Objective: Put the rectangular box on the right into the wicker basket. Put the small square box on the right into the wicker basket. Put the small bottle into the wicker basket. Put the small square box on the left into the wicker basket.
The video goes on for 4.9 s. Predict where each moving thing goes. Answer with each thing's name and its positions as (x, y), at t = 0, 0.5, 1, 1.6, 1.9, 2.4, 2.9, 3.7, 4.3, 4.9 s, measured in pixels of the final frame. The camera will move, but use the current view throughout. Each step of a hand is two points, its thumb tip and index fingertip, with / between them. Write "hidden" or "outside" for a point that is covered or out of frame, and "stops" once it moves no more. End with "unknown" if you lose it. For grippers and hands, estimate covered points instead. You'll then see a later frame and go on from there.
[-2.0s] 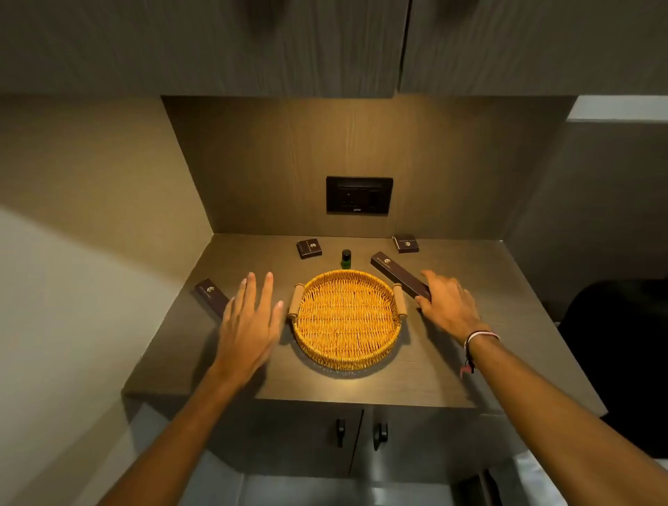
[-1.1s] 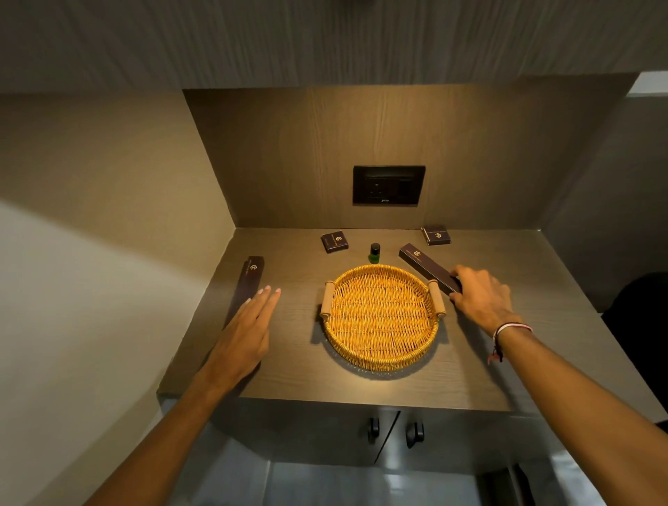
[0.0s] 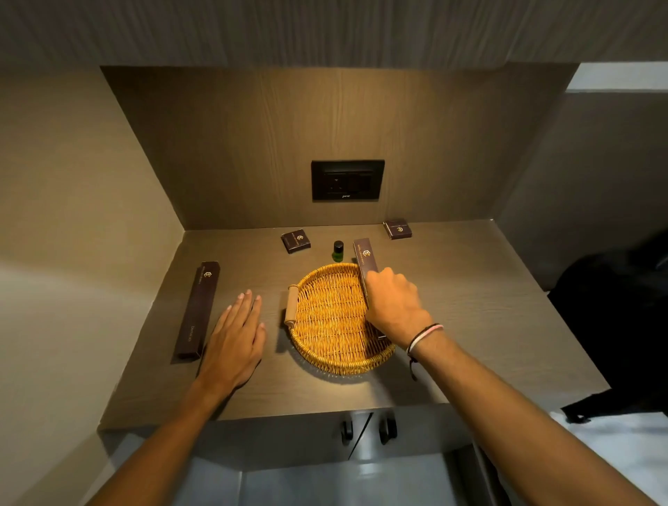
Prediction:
small square brown box: (398, 228) (391, 232) (391, 237) (356, 260) (339, 341) (349, 342) stops
small green bottle with black cap: (337, 251) (337, 251) (337, 251) (337, 251) (337, 251) (337, 251) (334, 243) (341, 265) (342, 268) (342, 271)
right hand: (363, 292)/(368, 287) (399, 248)/(395, 235) (388, 245)/(396, 235) (350, 278)/(346, 245) (347, 355)/(337, 327) (331, 251)/(329, 234) (333, 247)/(331, 233) (336, 278)/(335, 257) (302, 252)/(298, 235) (300, 258)/(300, 237)

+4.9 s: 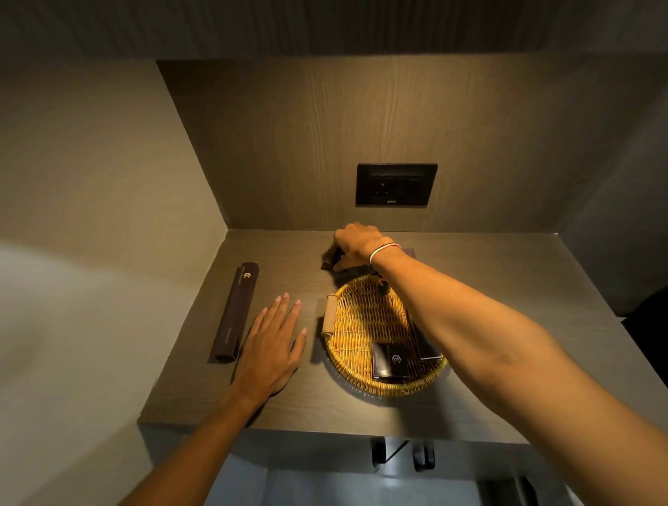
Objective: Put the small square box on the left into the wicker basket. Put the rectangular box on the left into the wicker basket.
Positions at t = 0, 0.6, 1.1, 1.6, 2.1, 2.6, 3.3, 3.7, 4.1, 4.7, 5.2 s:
small square brown box: (333, 258) (384, 305) (398, 332) (428, 334) stops
long brown rectangular box: (236, 311) (236, 311) (236, 311) (236, 311) (236, 311) (237, 311) (366, 285) (362, 306) (369, 295) stops
round wicker basket: (385, 334) (385, 334) (385, 334) (385, 334) (385, 334) (385, 334) (385, 334) (385, 334) (385, 334) (385, 330) (384, 311)
left hand: (302, 330)/(296, 299) (302, 331)/(295, 300) (302, 331)/(295, 300) (303, 331)/(295, 300) (298, 323)/(296, 303) (243, 312)/(232, 295) (373, 292)/(370, 250) (370, 315)/(365, 274) (349, 281)/(331, 263) (335, 294)/(330, 311) (336, 278)/(330, 294)
right hand: (340, 266)/(340, 243) (386, 316)/(374, 283) (382, 338)/(377, 302) (464, 253)/(460, 250) (466, 293)/(471, 271) (457, 294)/(470, 270) (456, 294)/(469, 272) (457, 293)/(470, 272) (460, 271)/(462, 279) (434, 286)/(442, 295) (431, 270)/(439, 279)

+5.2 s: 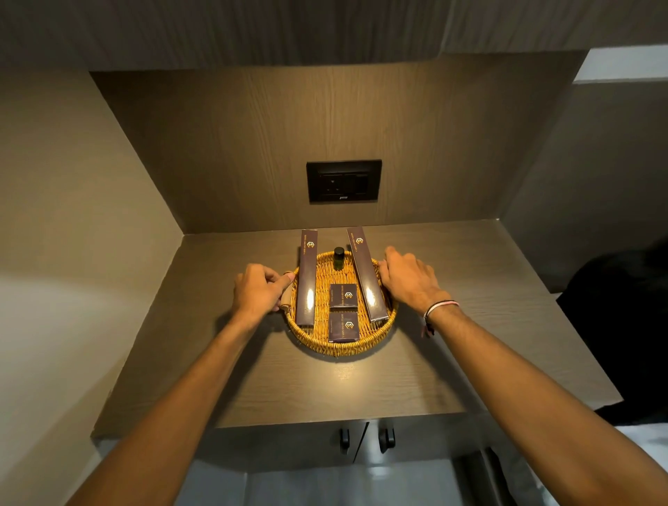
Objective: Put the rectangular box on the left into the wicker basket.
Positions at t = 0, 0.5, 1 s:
left hand: (291, 274)/(286, 290) (294, 268)/(282, 274) (310, 267)/(291, 249)
right hand: (381, 260)/(389, 268) (373, 246)/(393, 246) (363, 259)/(379, 241)

